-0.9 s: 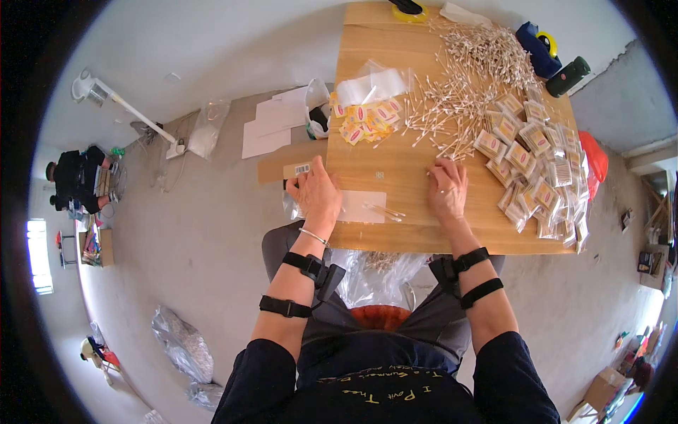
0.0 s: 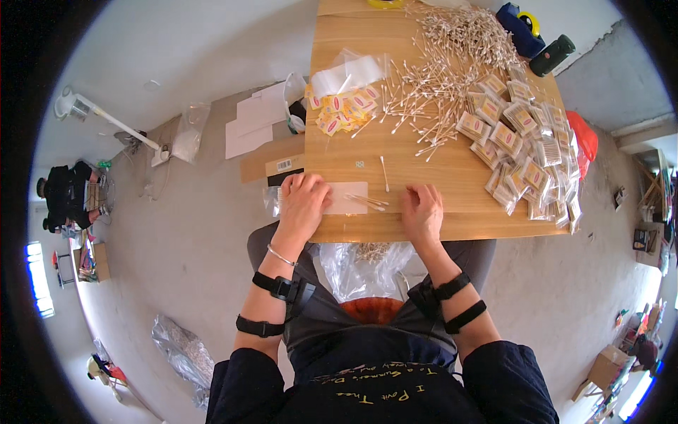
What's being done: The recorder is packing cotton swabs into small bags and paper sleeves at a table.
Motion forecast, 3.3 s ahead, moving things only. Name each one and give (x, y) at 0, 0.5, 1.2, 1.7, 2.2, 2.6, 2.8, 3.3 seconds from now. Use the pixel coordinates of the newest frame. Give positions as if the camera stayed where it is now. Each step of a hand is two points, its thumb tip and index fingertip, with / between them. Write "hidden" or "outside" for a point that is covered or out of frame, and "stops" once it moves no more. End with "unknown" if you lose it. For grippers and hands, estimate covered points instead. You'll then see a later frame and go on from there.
few loose cotton swabs: hidden hidden (435, 149) (395, 158) (383, 171) (377, 174) (374, 168) (373, 158)
left hand: (331, 201)/(327, 194) (370, 218)/(367, 206) (365, 207)/(363, 195) (367, 205)/(367, 193) (363, 205)/(360, 189) (363, 206)/(359, 187) (363, 204)/(354, 182) (365, 205)/(355, 182)
right hand: (405, 195)/(408, 190) (415, 195)/(415, 191) (440, 168)/(434, 155) (396, 167)/(392, 160) (415, 174)/(412, 160) (386, 170)/(386, 163) (383, 172)/(384, 165) (381, 163)/(385, 155)

